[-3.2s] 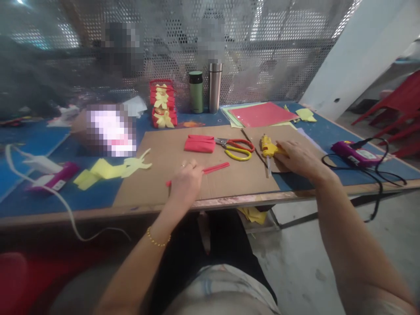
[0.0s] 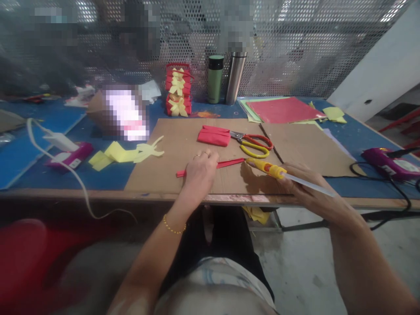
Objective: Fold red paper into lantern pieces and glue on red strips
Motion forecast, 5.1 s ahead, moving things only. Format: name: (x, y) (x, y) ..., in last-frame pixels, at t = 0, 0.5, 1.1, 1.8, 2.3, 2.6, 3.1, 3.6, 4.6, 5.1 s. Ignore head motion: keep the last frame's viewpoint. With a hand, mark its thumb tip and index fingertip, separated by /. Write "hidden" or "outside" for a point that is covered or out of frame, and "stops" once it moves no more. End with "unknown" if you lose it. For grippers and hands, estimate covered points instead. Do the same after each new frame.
yellow hot glue gun: (271, 170) (264, 172) (243, 174) (224, 175) (210, 179) (201, 181) (200, 181) (203, 181) (214, 182) (286, 152)
long red paper strip: (211, 167) (211, 167) (206, 169) (204, 171) (204, 169) (206, 169) (207, 169) (207, 168) (208, 169) (202, 168)
left hand: (211, 162)/(214, 166) (210, 162)/(215, 166) (189, 168)/(190, 173) (180, 172)/(183, 176) (179, 174)/(185, 176) (176, 175)/(185, 176) (175, 175)/(186, 175) (174, 175)/(186, 176) (176, 178)/(186, 176) (177, 171)/(183, 175)
right hand: (277, 178)/(285, 188) (269, 180)/(275, 189) (249, 181)/(254, 188) (231, 183)/(235, 191) (216, 186)/(227, 193) (209, 185)/(219, 194) (207, 186)/(219, 194) (210, 187)/(220, 194) (221, 188)/(226, 194) (292, 165)/(285, 164)

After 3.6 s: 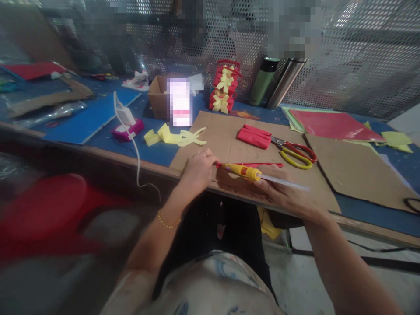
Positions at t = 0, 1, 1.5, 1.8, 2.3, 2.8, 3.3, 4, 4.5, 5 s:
yellow hot glue gun: (246, 172) (256, 176) (336, 165) (356, 170) (369, 173) stops
long red paper strip: (242, 164) (245, 164) (241, 162) (246, 163) (247, 163) (241, 163) (254, 164) (260, 163) (263, 164) (265, 164)
left hand: (210, 162)/(219, 166) (212, 166)/(219, 166) (214, 160)/(216, 164) (213, 162)/(216, 167) (213, 162)/(216, 166) (217, 161)/(219, 166) (236, 165)/(238, 167) (244, 161)/(249, 163) (251, 162)/(255, 166) (251, 161)/(253, 167)
right hand: (252, 179)/(256, 190) (264, 183)/(262, 192) (342, 179)/(331, 177) (361, 178)/(361, 180) (265, 169)/(255, 168) (255, 166)/(247, 171) (273, 159)/(256, 160) (275, 164)/(263, 168) (285, 159)/(272, 163) (287, 163)/(281, 169)

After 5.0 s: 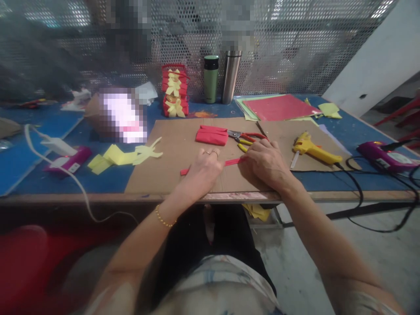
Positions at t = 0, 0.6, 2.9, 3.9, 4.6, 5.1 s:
long red paper strip: (223, 164) (222, 165) (217, 149) stops
folded red paper lantern piece: (212, 135) (212, 135) (212, 135) (212, 135) (210, 130) (208, 123)
left hand: (214, 164)/(219, 168) (219, 163)/(226, 165) (194, 125)/(201, 119) unknown
right hand: (247, 156)/(244, 162) (242, 160)/(232, 164) (243, 143)/(231, 150) (232, 132)/(225, 130) (229, 132)/(222, 126) (227, 131)/(218, 123)

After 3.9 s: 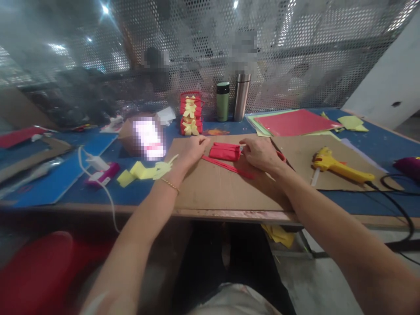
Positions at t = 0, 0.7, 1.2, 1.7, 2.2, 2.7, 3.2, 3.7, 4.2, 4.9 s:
yellow hot glue gun: (333, 164) (333, 164) (333, 164) (333, 164) (333, 164) (333, 164) (333, 164) (333, 164) (331, 162) (270, 191)
folded red paper lantern piece: (224, 151) (224, 146) (222, 140) (222, 139) (227, 153) (224, 159) (226, 184) (221, 182) (220, 186) (216, 187)
right hand: (245, 147)/(238, 145) (242, 148)/(234, 141) (240, 147)/(231, 139) (241, 147)/(232, 135) (236, 139)/(228, 140) (229, 157)/(221, 153) (234, 187)/(228, 169) (318, 162)/(303, 157) (336, 168)/(338, 167) (279, 199)/(293, 215)

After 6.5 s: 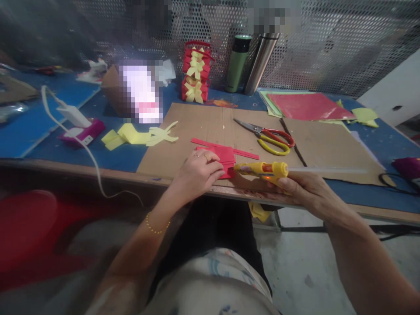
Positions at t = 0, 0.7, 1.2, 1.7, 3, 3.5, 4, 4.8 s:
yellow hot glue gun: (266, 171) (270, 173) (343, 151) (333, 148) (342, 152) stops
long red paper strip: (225, 149) (225, 149) (225, 149) (225, 149) (252, 137) (284, 169) stops
left hand: (223, 171)/(221, 173) (222, 171)/(220, 172) (222, 170)/(220, 172) (221, 170)/(219, 172) (221, 170)/(220, 173) (221, 170)/(221, 173) (221, 171)/(225, 169) (219, 171)/(230, 170)
right hand: (274, 178)/(285, 194) (276, 180)/(283, 196) (340, 161)/(330, 169) (337, 145)/(340, 141) (257, 141)/(251, 145) (246, 174)/(237, 170) (244, 173)/(237, 172) (241, 175)/(236, 175)

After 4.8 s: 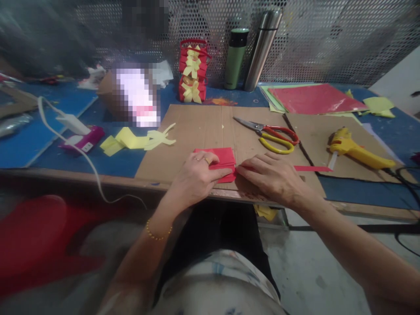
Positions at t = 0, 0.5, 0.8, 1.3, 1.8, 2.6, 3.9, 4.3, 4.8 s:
long red paper strip: (289, 168) (289, 168) (288, 168) (289, 168) (289, 168) (288, 168) (288, 159) (274, 101) outside
folded red paper lantern piece: (219, 163) (218, 163) (218, 163) (219, 163) (218, 163) (218, 163) (228, 154) (213, 134) (224, 117)
left hand: (219, 173)/(230, 171) (221, 175)/(230, 171) (220, 174)/(232, 170) (220, 174)/(230, 171) (219, 173)/(233, 169) (216, 173)/(230, 170) (231, 159)/(226, 161) (220, 115)/(211, 116) (231, 94)/(222, 92)
right hand: (242, 177)/(238, 176) (242, 177)/(237, 176) (243, 176)/(237, 176) (243, 176)/(238, 175) (242, 176)/(237, 176) (242, 175)/(237, 176) (246, 166)/(236, 162) (290, 135)/(284, 118) (265, 60)/(263, 50)

